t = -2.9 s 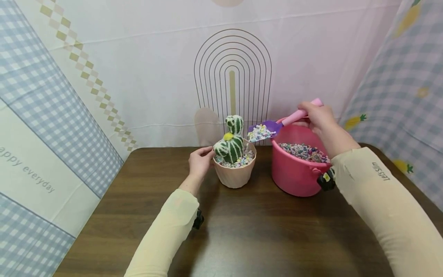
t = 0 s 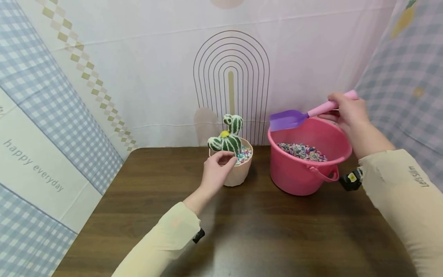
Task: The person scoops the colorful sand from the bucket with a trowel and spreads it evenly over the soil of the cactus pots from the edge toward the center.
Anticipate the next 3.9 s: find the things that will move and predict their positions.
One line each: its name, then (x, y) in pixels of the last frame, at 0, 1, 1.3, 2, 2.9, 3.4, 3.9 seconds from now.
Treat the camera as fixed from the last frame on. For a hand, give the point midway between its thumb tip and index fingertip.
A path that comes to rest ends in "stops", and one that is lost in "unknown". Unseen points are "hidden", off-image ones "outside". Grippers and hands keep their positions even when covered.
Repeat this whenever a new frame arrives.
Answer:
purple trowel with pink handle: (309, 114) (324, 127) (320, 135) (318, 146) (309, 136) (308, 138) (311, 134)
left hand: (237, 156) (276, 139) (275, 135) stops
right hand: (332, 97) (328, 115) (321, 129) (319, 130) (323, 121) (321, 124) (327, 121)

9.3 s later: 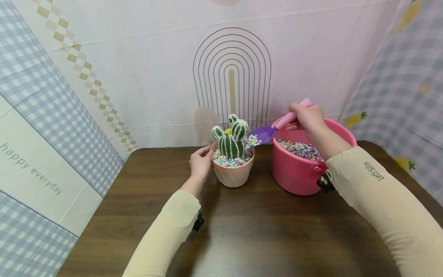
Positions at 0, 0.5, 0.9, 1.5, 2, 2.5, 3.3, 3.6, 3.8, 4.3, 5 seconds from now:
purple trowel with pink handle: (277, 126) (274, 126) (276, 124) (304, 116) (324, 117) (329, 124) (325, 144) (324, 143) (323, 144) (322, 144) (314, 133)
left hand: (214, 148) (214, 148) (214, 148) (215, 149) (252, 152) (279, 141) (278, 134) stops
right hand: (291, 110) (287, 108) (290, 107) (320, 99) (341, 99) (334, 112) (325, 130) (324, 129) (328, 128) (330, 125) (332, 119)

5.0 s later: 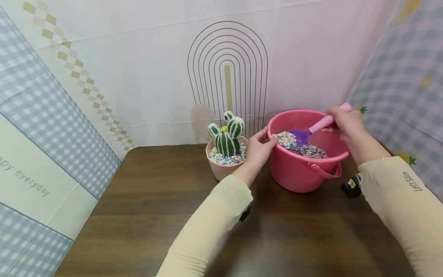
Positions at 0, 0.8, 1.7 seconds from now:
purple trowel with pink handle: (311, 129) (316, 123) (322, 121)
right hand: (330, 115) (339, 106) (345, 107)

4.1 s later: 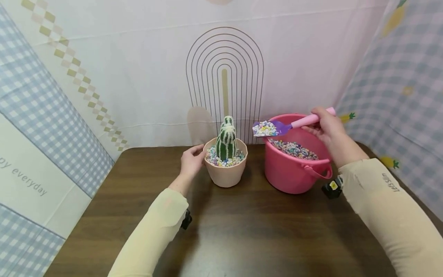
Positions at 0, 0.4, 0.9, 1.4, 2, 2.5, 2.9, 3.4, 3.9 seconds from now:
purple trowel with pink handle: (293, 125) (292, 124) (285, 121) (282, 121) (280, 122) (277, 121) (273, 119) (273, 118) (296, 111)
right hand: (313, 111) (311, 110) (302, 106) (299, 105) (297, 105) (294, 103) (288, 101) (287, 101) (316, 91)

